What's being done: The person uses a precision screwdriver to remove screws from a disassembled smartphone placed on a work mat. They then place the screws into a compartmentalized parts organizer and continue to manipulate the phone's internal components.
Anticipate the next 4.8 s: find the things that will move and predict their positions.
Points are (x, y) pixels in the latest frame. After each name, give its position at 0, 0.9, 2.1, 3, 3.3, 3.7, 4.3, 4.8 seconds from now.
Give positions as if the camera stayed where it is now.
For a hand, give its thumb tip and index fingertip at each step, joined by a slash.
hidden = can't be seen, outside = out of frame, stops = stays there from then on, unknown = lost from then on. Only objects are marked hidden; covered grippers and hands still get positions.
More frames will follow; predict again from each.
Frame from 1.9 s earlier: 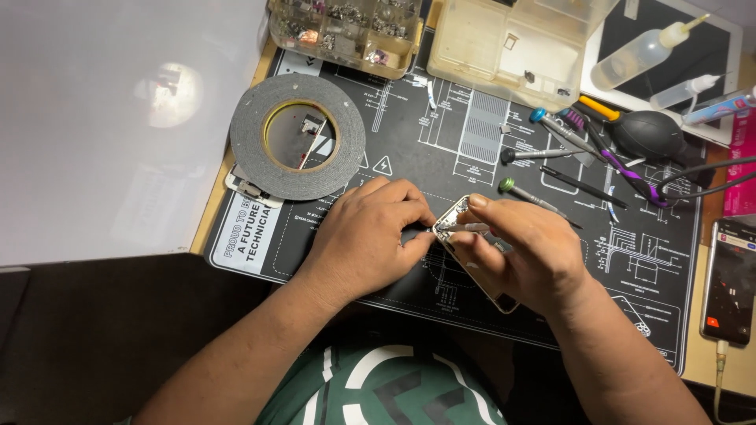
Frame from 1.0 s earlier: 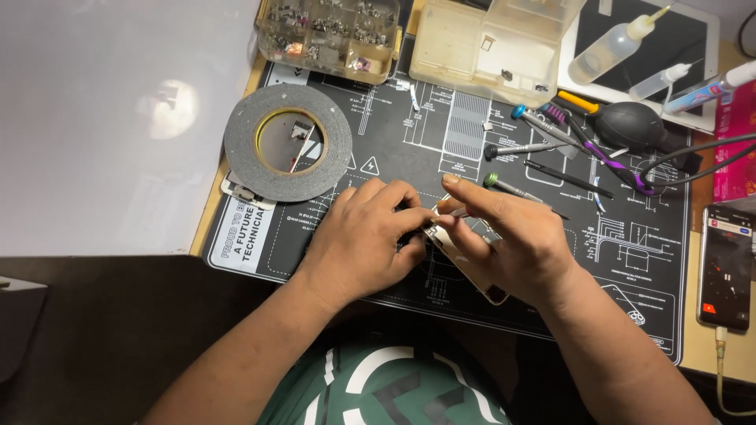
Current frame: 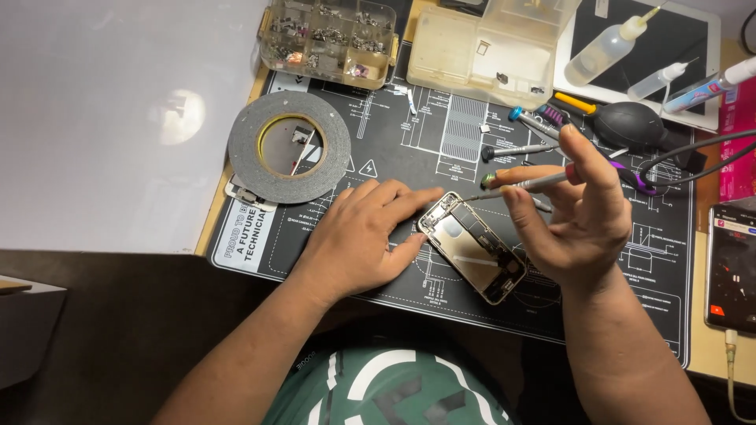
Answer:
red-capped precision screwdriver: (529, 184) (493, 187) (527, 162) (578, 126) (610, 117) (616, 118) (572, 145) (564, 147)
left hand: (421, 237)/(440, 193) (423, 229)/(427, 227) (427, 234)/(433, 227) (428, 240)/(434, 231) (459, 139)/(465, 130) (471, 130)/(479, 120) (480, 138)/(488, 126) (478, 133)/(479, 128)
right hand: (512, 189)/(567, 145) (477, 197)/(501, 145) (508, 168)/(585, 97) (561, 129)/(603, 86) (592, 120)/(644, 78) (597, 122)/(646, 75) (571, 153)/(550, 123) (561, 162)/(541, 132)

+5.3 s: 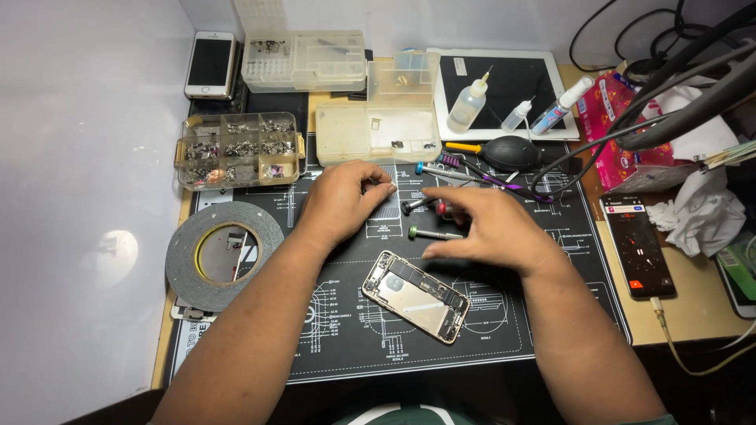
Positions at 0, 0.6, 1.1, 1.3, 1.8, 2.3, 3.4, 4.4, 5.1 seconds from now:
red-capped precision screwdriver: (446, 210) (461, 188) (458, 193) (460, 185) (460, 196) (448, 202) (437, 200) (435, 214) (435, 214)
green-capped precision screwdriver: (437, 235) (446, 184) (439, 189) (440, 181) (435, 192) stops
black-capped precision screwdriver: (419, 203) (432, 175) stops
small square silver plate: (393, 185) (389, 180) (391, 185) (396, 189) (416, 196) (415, 200) hidden (374, 203) (374, 203)
small dark phone camera module: (397, 144) (397, 144) (397, 144) (397, 144) (397, 144) (397, 144) (397, 144) (396, 133) (395, 251)
left hand: (385, 190)/(388, 185) (380, 184)/(383, 178) (384, 190)/(385, 183) (389, 197)/(392, 189) (407, 203)/(414, 197) (410, 202)/(411, 199) (371, 201)/(367, 206) (363, 190)/(366, 198) (361, 181)/(361, 195)
right hand: (431, 251)/(424, 192) (459, 199)/(457, 183) (458, 200)/(447, 181) (458, 188)/(449, 173) (424, 189)/(419, 193) (421, 198)/(418, 200) (443, 205)/(438, 193) (400, 136)/(403, 138) (407, 261)/(395, 258)

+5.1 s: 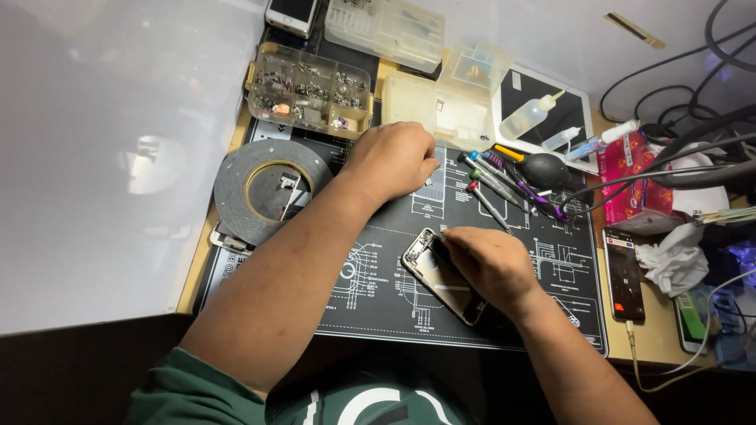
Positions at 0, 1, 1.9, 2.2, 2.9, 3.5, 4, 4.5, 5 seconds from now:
small dark phone camera module: (443, 230) (436, 232) (428, 238) stops
left hand: (426, 157)/(419, 171) (431, 161)/(423, 176) (433, 164)/(424, 177) (432, 165)/(425, 180) (432, 170)/(426, 181) stops
right hand: (452, 242)/(444, 236) (445, 246)/(438, 233) (431, 244)/(433, 241) (448, 241)/(425, 234) (433, 247)/(425, 233) (438, 241)/(425, 235) (439, 241)/(426, 227) (439, 243)/(429, 235) (435, 250)/(432, 239)

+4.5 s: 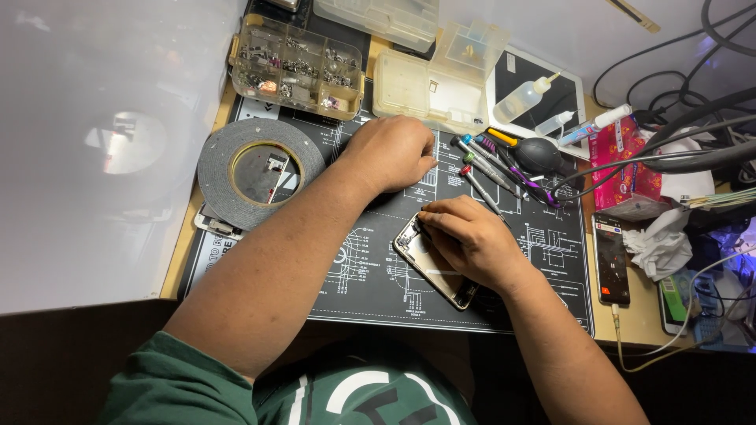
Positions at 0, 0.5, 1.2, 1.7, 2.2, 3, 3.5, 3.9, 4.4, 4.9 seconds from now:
left hand: (422, 156)/(417, 168) (425, 158)/(419, 168) (436, 152)/(435, 150) (411, 234)/(409, 235) (419, 236)/(424, 232) (427, 235)/(421, 230) (423, 235)/(420, 231) (405, 221)/(424, 211) (400, 233)/(421, 224) (400, 237)/(419, 234)
right hand: (430, 228)/(421, 220) (426, 234)/(423, 223) (450, 237)/(431, 220) (451, 212)/(438, 207) (463, 219)/(449, 216) (457, 237)/(444, 232) (447, 241)/(432, 235) (435, 248)/(433, 243) (457, 219)/(450, 217) (450, 238)/(443, 234)

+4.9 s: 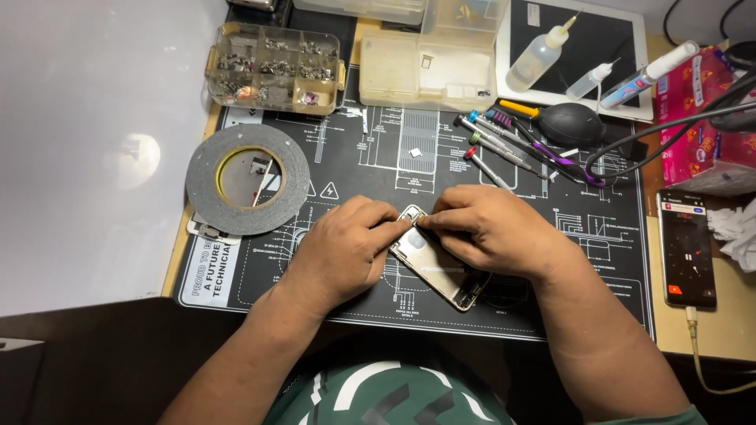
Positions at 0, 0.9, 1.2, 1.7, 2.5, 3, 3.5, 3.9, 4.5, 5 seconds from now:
compartment organizer with metal parts: (275, 68) (275, 68) (275, 68) (275, 68) (275, 68) (275, 68) (275, 68) (275, 68) (271, 61) (322, 184)
left hand: (383, 235)/(406, 231) (387, 233)/(403, 229) (386, 231)/(402, 230) (385, 231)/(408, 220) (375, 233)/(415, 219) (383, 230)/(413, 201) (409, 246)/(416, 211) (291, 129)/(287, 105) (284, 112)/(281, 101) (331, 227)/(342, 220)
right hand: (439, 235)/(432, 230) (427, 236)/(421, 228) (415, 248)/(425, 251) (429, 238)/(436, 232) (440, 222)/(430, 212) (475, 184)/(464, 174) (497, 173)/(491, 171) (503, 180)/(502, 176) stops

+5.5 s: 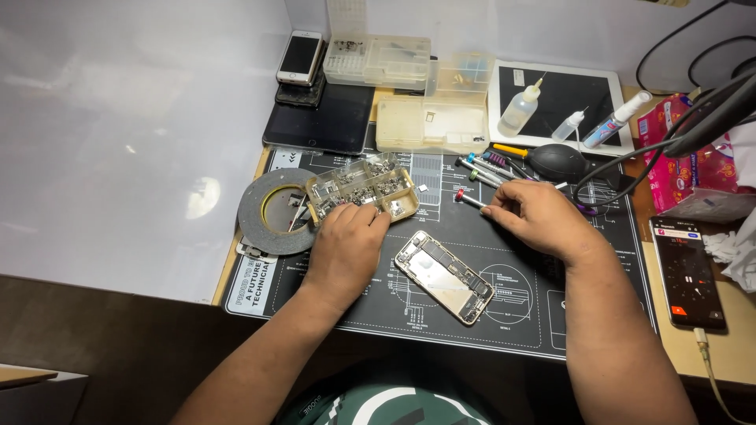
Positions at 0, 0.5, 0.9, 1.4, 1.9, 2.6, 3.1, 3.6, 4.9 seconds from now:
red-capped precision screwdriver: (476, 203) (468, 203) (453, 195) (443, 186) (444, 183) (445, 185) stops
left hand: (377, 220)/(385, 222) (361, 198)/(366, 187) (339, 139)/(356, 138) (341, 172)/(345, 181) (344, 197)/(321, 200) (341, 178)/(336, 197) (346, 186)/(345, 199) (341, 192)/(334, 204) (336, 187)/(341, 195)
right hand: (492, 210)/(496, 212) (485, 212)/(488, 207) (486, 214)/(488, 209) (483, 222)/(489, 211) (482, 220)/(487, 210) (481, 219)/(488, 211) (475, 216)/(489, 212) (482, 219)/(491, 209) (487, 226)/(492, 212)

